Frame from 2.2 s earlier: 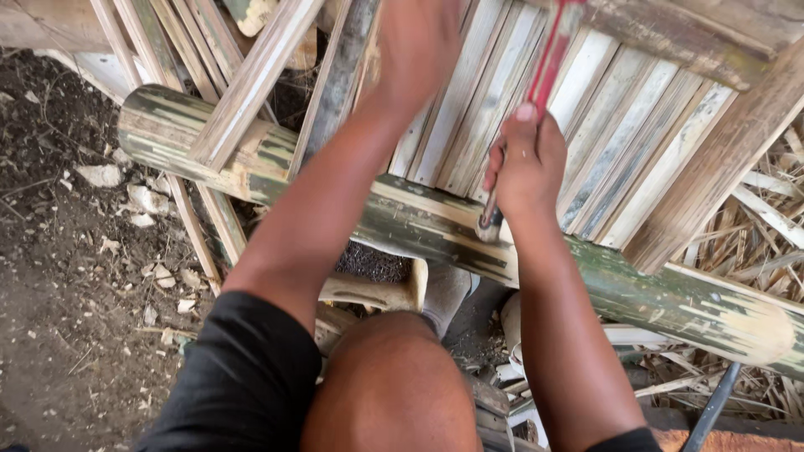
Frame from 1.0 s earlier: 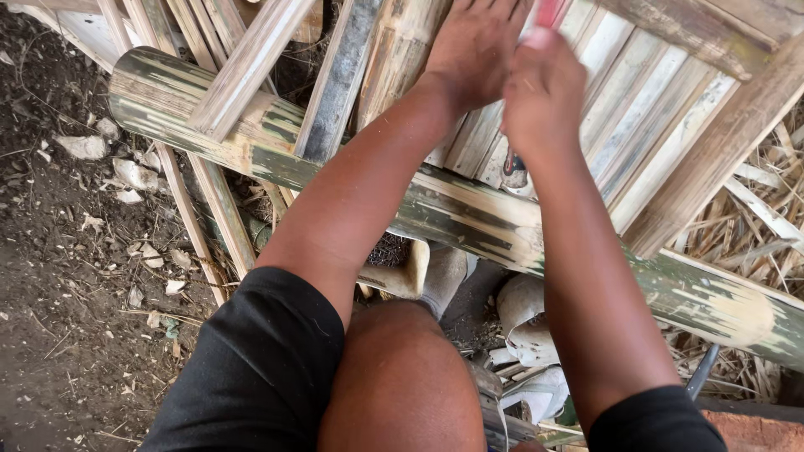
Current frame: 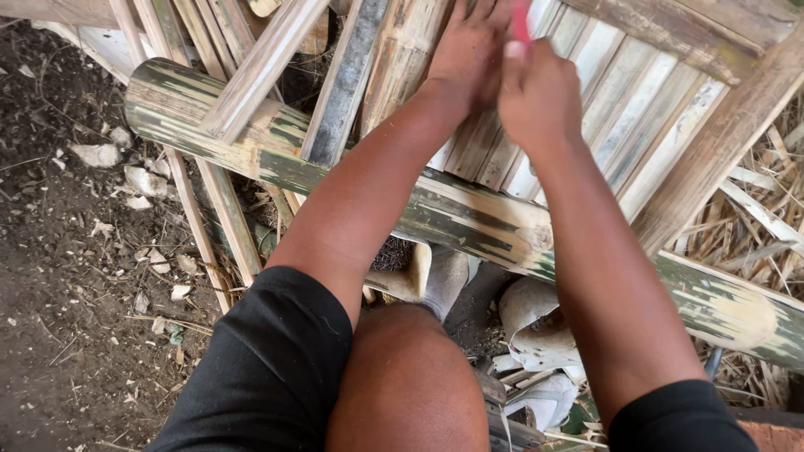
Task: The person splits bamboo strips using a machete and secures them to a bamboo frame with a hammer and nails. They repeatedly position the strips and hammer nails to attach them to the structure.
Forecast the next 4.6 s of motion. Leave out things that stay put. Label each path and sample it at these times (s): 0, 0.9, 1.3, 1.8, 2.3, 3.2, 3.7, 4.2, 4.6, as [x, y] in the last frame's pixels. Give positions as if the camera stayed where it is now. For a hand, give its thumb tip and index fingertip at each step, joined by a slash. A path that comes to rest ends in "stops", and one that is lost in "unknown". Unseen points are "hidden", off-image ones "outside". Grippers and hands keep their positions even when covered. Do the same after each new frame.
red-handled claw hammer: [519, 28] [509, 200] [537, 206] stops
flat split bamboo strip: [264, 65] [307, 61] [332, 58] [733, 90] [720, 66] [709, 52] [653, 232] [624, 325] [610, 371]
machete with dark handle: [712, 364] [712, 364] [712, 364] [712, 364] [712, 364] [712, 364] [712, 364] [617, 367] [601, 397]
right hand: [518, 40]/[526, 59] [513, 248]/[531, 226] [606, 203]/[632, 175] outside [801, 129]/outside outside [799, 328]/[800, 326] [618, 408]/[620, 414] [602, 429]/[600, 428]

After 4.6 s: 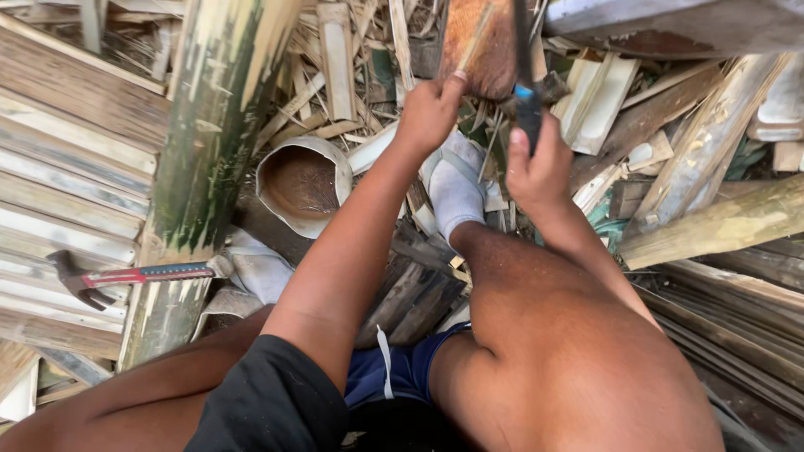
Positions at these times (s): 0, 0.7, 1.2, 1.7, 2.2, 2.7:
flat split bamboo strip: [475, 40] [481, 50] [478, 93] [450, 79] [489, 97] [445, 109]
machete with dark handle: [523, 56] [476, 70] [555, 29] [468, 62] [513, 61] [481, 76]
left hand: [461, 76]/[455, 107] [460, 92]/[442, 127] [422, 166]/[409, 167] [417, 174]/[404, 172] [422, 200]/[406, 179] [425, 176]/[409, 179]
right hand: [517, 134]/[529, 120] [487, 143]/[500, 126] [515, 127]/[533, 111] [476, 131]/[493, 124] [511, 160]/[530, 140] [483, 133]/[504, 118]

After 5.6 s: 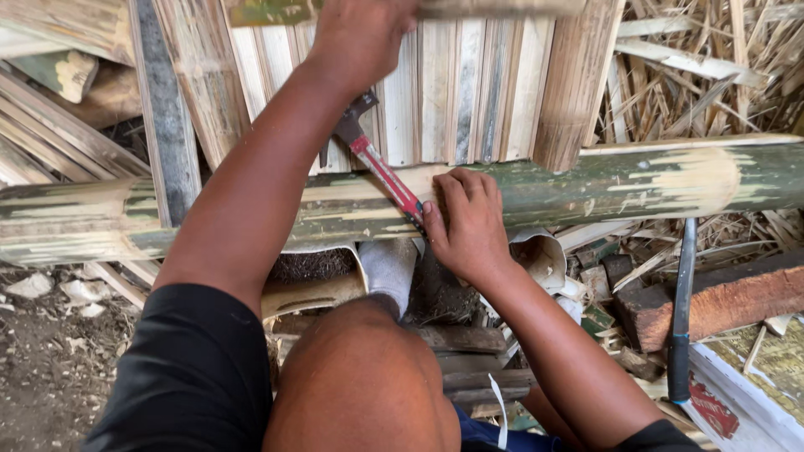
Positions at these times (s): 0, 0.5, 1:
right hand: [430, 204]/[441, 177] [421, 213]/[431, 180] [414, 224]/[423, 192]

